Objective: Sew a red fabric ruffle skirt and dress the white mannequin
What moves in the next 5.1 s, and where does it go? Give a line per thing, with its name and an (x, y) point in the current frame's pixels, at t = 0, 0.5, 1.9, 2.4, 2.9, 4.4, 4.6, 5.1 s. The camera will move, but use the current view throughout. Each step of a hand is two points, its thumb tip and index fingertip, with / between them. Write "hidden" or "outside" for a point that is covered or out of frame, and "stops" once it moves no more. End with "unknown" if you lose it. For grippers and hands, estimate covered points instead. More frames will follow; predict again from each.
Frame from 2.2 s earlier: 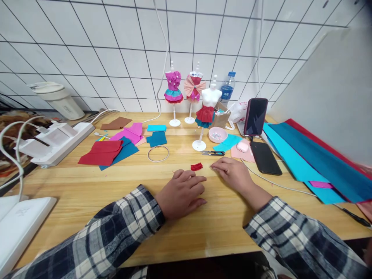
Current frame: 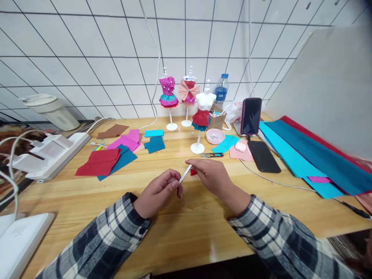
thin tape roll ring: (184, 175) (180, 169) (177, 175) (161, 160) stops
left hand: (180, 182)/(182, 184) (182, 184)/(186, 182) (179, 182)/(179, 189) (162, 166)/(160, 164) (186, 183)/(185, 186) (183, 182)/(185, 187) (184, 182)/(186, 187) (183, 182)/(183, 186)
right hand: (196, 168)/(185, 163) (189, 175)/(187, 167) (185, 180)/(184, 183) (191, 174)/(191, 176) (187, 179)/(186, 181) stops

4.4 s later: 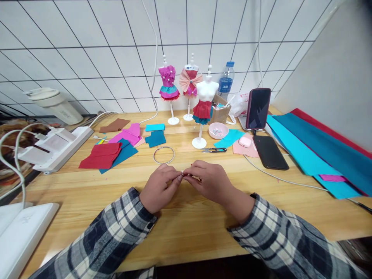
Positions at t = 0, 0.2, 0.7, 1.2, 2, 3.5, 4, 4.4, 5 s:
small white tape strip: (183, 174) (184, 174) (184, 174) (192, 168) (233, 89) hidden hidden hidden hidden
left hand: (182, 177)/(185, 182) (183, 177)/(185, 182) (182, 177)/(182, 181) (184, 179)/(187, 180) (178, 175)/(185, 173) (191, 170)/(195, 167) (190, 169)/(193, 169) (189, 170)/(193, 169) (195, 181)/(196, 180)
right hand: (186, 176)/(184, 175) (187, 176)/(186, 177) (188, 175)/(186, 177) (192, 169)/(198, 169) (232, 91)/(228, 85) (221, 164)/(218, 167) (227, 174)/(216, 169) (225, 168)/(220, 163) (232, 174)/(219, 168)

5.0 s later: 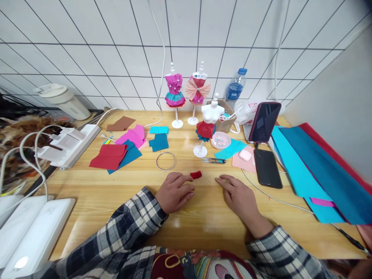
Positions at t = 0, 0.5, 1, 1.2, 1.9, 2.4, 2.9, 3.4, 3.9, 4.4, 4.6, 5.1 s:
small red fabric piece: (196, 174) (196, 174) (196, 174) (196, 174) (197, 175) (200, 166) (192, 183) (198, 196) (198, 193) (198, 189) (197, 186) (200, 190)
left hand: (192, 194)/(193, 192) (192, 187)/(191, 187) (217, 202)/(211, 192) (219, 199)/(214, 189) (196, 171)/(195, 172) (194, 168)/(192, 169) (184, 172)/(195, 170) (189, 179)/(186, 181) (199, 199)/(193, 192) (201, 194)/(193, 189) (197, 188)/(194, 188) (201, 190)/(198, 192)
right hand: (227, 188)/(216, 180) (228, 188)/(218, 180) (228, 183)/(217, 180) (229, 185)/(217, 180) (234, 179)/(225, 171) (198, 171)/(198, 162) (197, 182)/(196, 177) (224, 185)/(224, 179) (224, 181)/(221, 180) (220, 177)/(219, 179) (221, 178)/(218, 179) (206, 188)/(204, 192)

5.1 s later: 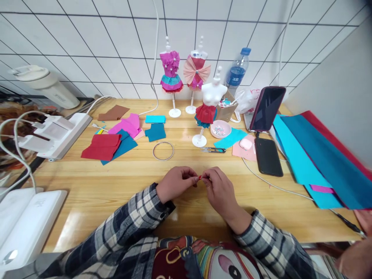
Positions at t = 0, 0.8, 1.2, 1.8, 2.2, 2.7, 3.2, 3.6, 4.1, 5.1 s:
small red fabric piece: (199, 178) (201, 178) (200, 175) (190, 145) (226, 126) (239, 113) (182, 155) (165, 170) (168, 164) (170, 163)
white mannequin with red and teal skirt: (208, 109) (208, 109) (208, 109) (208, 109) (208, 109) (209, 103) (164, 151) (159, 155) (167, 153) (167, 154)
left hand: (200, 179)/(197, 181) (200, 179)/(199, 181) (201, 177)/(201, 180) (193, 149)/(195, 151) (200, 122)/(194, 120) (212, 98)/(205, 92) (163, 138)/(170, 134) (156, 141)/(167, 136) (168, 141)/(172, 141) (171, 156)/(170, 134)
right hand: (205, 177)/(203, 180) (205, 177)/(203, 179) (205, 175)/(202, 170) (198, 148)/(197, 146) (225, 129)/(231, 130) (233, 121)/(236, 116) (183, 159)/(181, 152) (175, 162)/(177, 161) (180, 154)/(181, 154) (180, 159)/(185, 154)

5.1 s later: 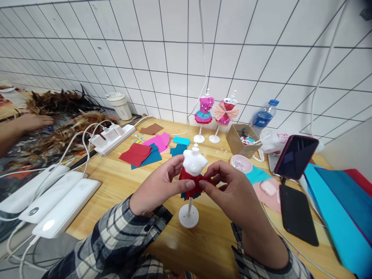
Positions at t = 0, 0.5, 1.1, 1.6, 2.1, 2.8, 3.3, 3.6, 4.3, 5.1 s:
small red fabric piece: (196, 186) (192, 191) (186, 187) (191, 188) (186, 186) (183, 188) (184, 190) (187, 193) (190, 198) (183, 182)
white mannequin with red and teal skirt: (192, 177) (190, 181) (180, 177) (185, 180) (178, 177) (179, 180) (179, 180) (179, 181) (181, 183) (176, 171)
left hand: (198, 180)/(198, 161) (188, 194)/(193, 159) (188, 186)/(187, 158) (192, 193)/(188, 162) (191, 197)/(189, 165) (191, 196)/(190, 172) (186, 196)/(190, 170) (189, 189)/(189, 169) (189, 192)/(191, 172) (180, 177)/(182, 158)
right hand: (201, 184)/(207, 180) (197, 188)/(197, 181) (194, 187)/(192, 187) (198, 184)/(194, 182) (194, 186)/(193, 184) (190, 190)/(191, 184) (191, 186)/(191, 182) (192, 185)/(191, 182) (194, 187)/(197, 181) (188, 187)/(188, 184)

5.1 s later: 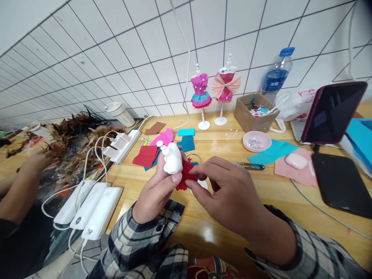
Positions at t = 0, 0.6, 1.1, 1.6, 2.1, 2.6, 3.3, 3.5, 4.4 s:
small red fabric piece: (185, 177) (190, 173) (186, 176) (189, 183) (191, 184) (190, 187) (189, 189) (189, 192) (183, 184)
white mannequin with red and teal skirt: (177, 167) (179, 165) (178, 168) (179, 172) (178, 173) (178, 176) (177, 179) (177, 182) (172, 175)
left hand: (179, 173)/(181, 151) (182, 170)/(180, 159) (190, 181)/(182, 156) (189, 184)/(187, 163) (189, 184)/(187, 163) unknown

